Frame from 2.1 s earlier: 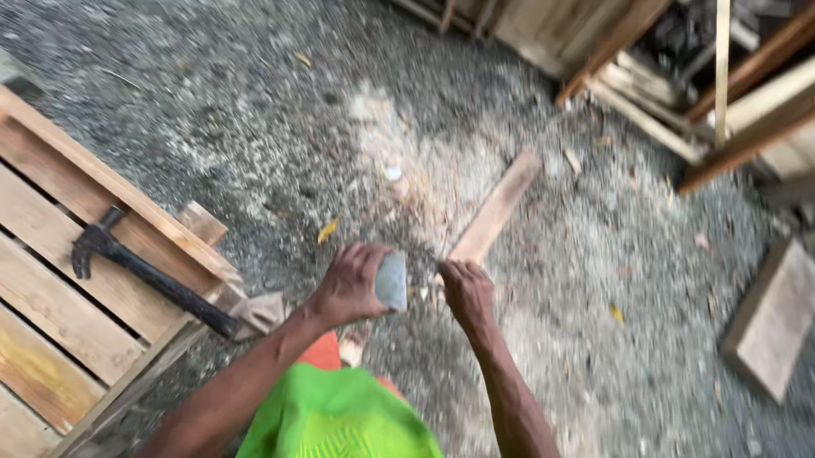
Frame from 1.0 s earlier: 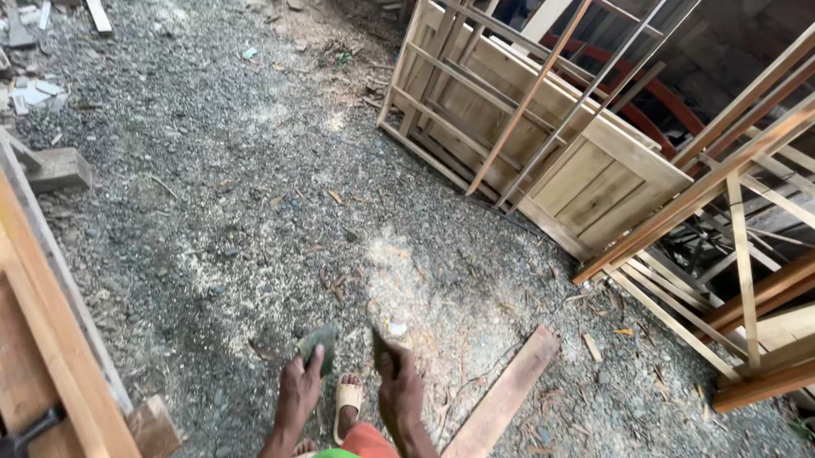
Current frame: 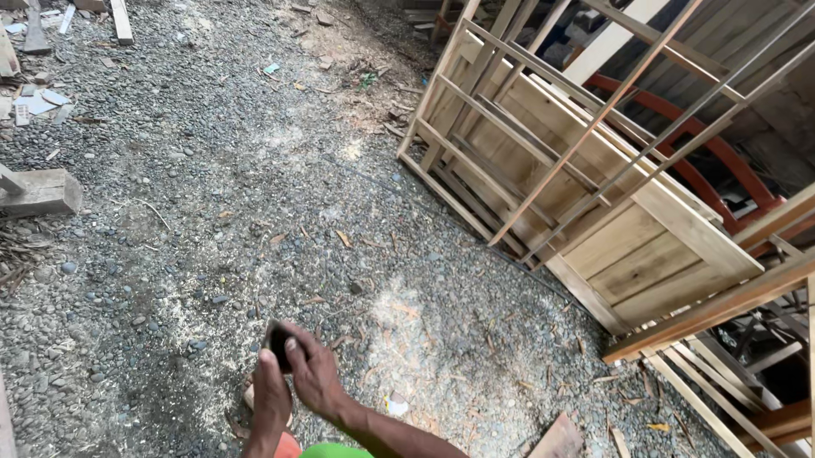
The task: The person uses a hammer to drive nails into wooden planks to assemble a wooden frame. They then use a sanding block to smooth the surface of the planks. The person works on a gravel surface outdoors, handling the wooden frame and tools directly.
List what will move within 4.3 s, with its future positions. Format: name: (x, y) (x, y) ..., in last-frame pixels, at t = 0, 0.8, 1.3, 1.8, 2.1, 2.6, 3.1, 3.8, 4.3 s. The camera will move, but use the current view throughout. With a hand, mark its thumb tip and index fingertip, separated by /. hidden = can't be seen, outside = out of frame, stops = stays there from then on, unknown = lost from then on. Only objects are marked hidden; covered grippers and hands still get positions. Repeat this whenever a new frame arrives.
flat metal putty scraper: (275, 343) (231, 319) (226, 345) (197, 322) (145, 308) (159, 300) (173, 293) (188, 281) (199, 272)
flat metal putty scraper: (284, 346) (241, 322) (241, 263) (241, 275) (229, 288) (181, 258) (216, 257) (198, 241) (224, 277)
left hand: (256, 347)/(276, 326) (226, 323)/(251, 314) (193, 357)/(229, 341) (155, 325)/(200, 291) (138, 314)/(140, 292) (214, 298)/(183, 280) (193, 281)/(146, 275) (209, 280)/(220, 274) (250, 279)/(183, 249)
right hand: (288, 348)/(274, 332) (247, 315)/(235, 300) (250, 247)/(247, 255) (239, 249)/(237, 265) (228, 274)/(245, 281) (216, 283)/(189, 263) (241, 267)/(213, 242) (218, 263)/(202, 241) (235, 275)/(228, 269)

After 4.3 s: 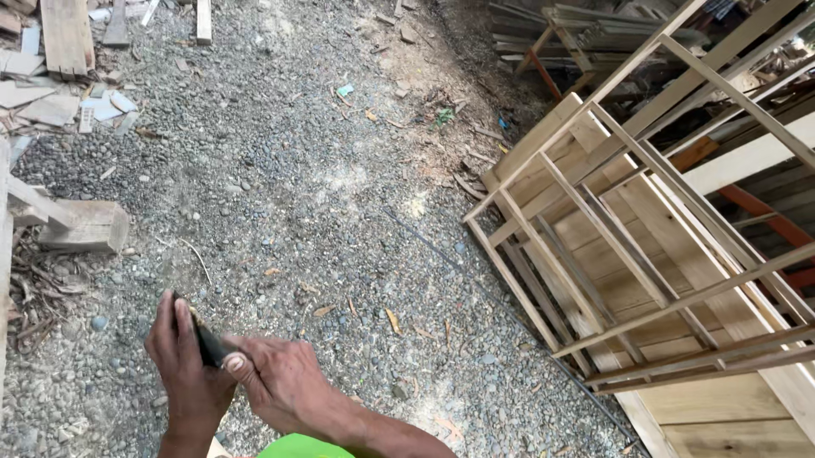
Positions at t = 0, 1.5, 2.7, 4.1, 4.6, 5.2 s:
flat metal putty scraper: (194, 328) hidden (235, 333) (243, 263) (275, 293) (295, 304)
flat metal putty scraper: (215, 349) (243, 308) hidden (326, 296) (333, 249) (315, 287)
left hand: (247, 343)/(184, 298) (239, 322)/(267, 299) (270, 340)/(232, 314) (280, 299)/(230, 245) (296, 328)/(262, 260) (314, 313)/(283, 290)
right hand: (226, 354)/(225, 333) (254, 319)/(241, 294) (297, 368)/(303, 335) (337, 306)/(337, 303) (342, 253)/(329, 247) (323, 289)/(321, 284)

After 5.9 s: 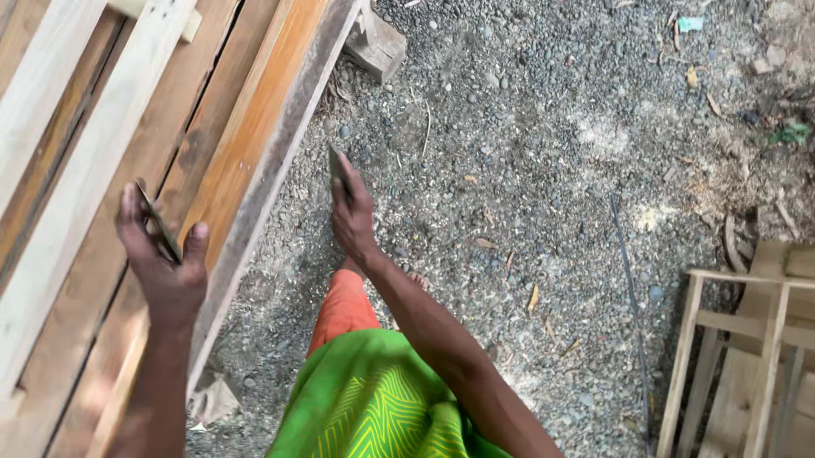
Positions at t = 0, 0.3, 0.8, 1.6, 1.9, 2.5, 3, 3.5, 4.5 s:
flat metal putty scraper: (158, 224) (67, 175) (39, 241) (2, 308) (20, 276) (29, 250) (20, 258) (18, 260) hidden
flat metal putty scraper: (339, 169) (291, 103) (295, 69) (225, 209) (179, 287) (167, 337) (175, 327) (164, 339) (228, 216)
left hand: (202, 229)/(135, 199) (128, 207)/(42, 169) (88, 246)/outside (47, 316)/outside (53, 282)/outside (60, 280)/outside (58, 279)/(4, 250) (47, 280)/(22, 258) (53, 264)/(60, 258)
right hand: (337, 184)/(339, 159) (282, 118)/(293, 91) (286, 78)/(297, 48) (209, 218)/(230, 181) (158, 288)/(186, 245) (149, 351)/(171, 313) (164, 338)/(185, 304) (151, 357)/(172, 319) (220, 226)/(240, 203)

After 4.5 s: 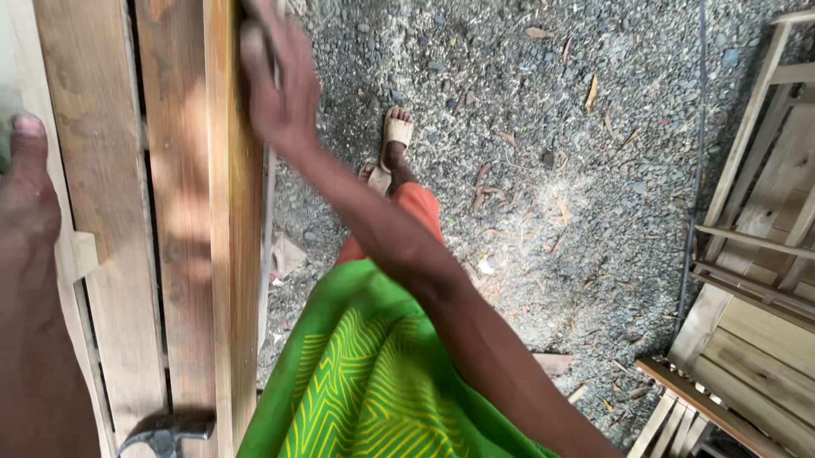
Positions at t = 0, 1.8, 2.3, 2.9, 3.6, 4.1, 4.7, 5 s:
flat metal putty scraper: hidden outside (4, 157) outside outside (381, 304) (390, 345) (404, 347)
flat metal putty scraper: (259, 32) (236, 169) (240, 174) (246, 234) (248, 271) (431, 195) (462, 317) (458, 242)
left hand: (43, 132)/(43, 123) (30, 135)/(18, 127) (63, 163)/outside (46, 165)/outside (18, 142)/outside (389, 342)/(374, 263) (428, 343)/(366, 320) (421, 351)/(383, 327)
right hand: (258, 48)/(266, 7) (214, 224)/(202, 188) (196, 197)/(184, 149) (221, 208)/(227, 143) (244, 278)/(232, 243) (449, 169)/(427, 176) (466, 325)/(471, 328) (470, 261)/(441, 249)

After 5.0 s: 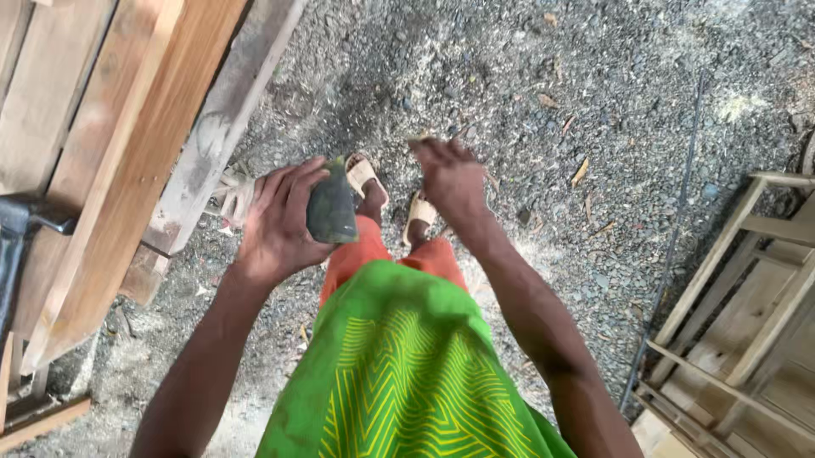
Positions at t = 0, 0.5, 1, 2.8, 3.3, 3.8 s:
flat metal putty scraper: (332, 204) (275, 218) (357, 214) outside outside outside
flat metal putty scraper: (420, 142) (542, 182) (394, 206) outside outside hidden
left hand: (346, 227)/(320, 161) (282, 221)/(290, 189) (352, 239)/(373, 191) (29, 117)/outside (17, 104)/outside (3, 100)/outside
right hand: (425, 171)/(403, 141) (545, 162)/(551, 164) (393, 192)/(397, 191) outside (243, 2)/outside unknown

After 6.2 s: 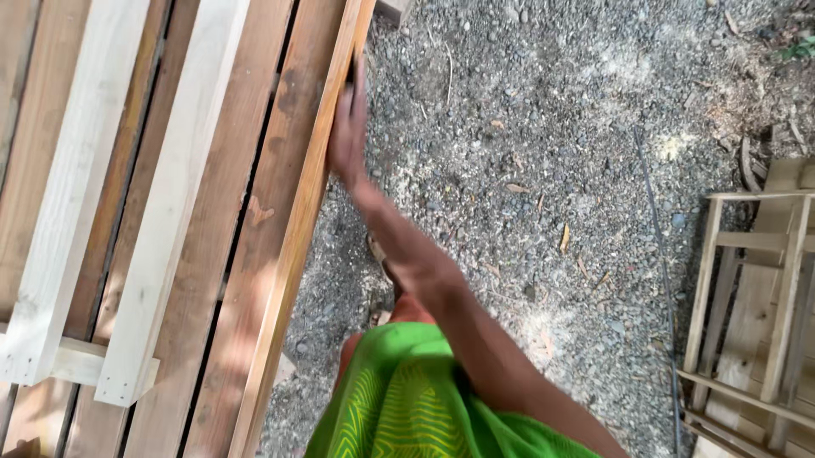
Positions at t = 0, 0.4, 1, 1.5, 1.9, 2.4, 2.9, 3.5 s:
flat metal putty scraper: (353, 70) hidden hidden hidden hidden (317, 246) (298, 246) (298, 229)
right hand: (340, 107)/(353, 73) (329, 390)/(311, 377) (317, 228)/(307, 182) (313, 232)/(308, 197) (312, 249)/(298, 199) (334, 242)/(334, 222) (305, 267)/(304, 244) (291, 248)/(291, 227)

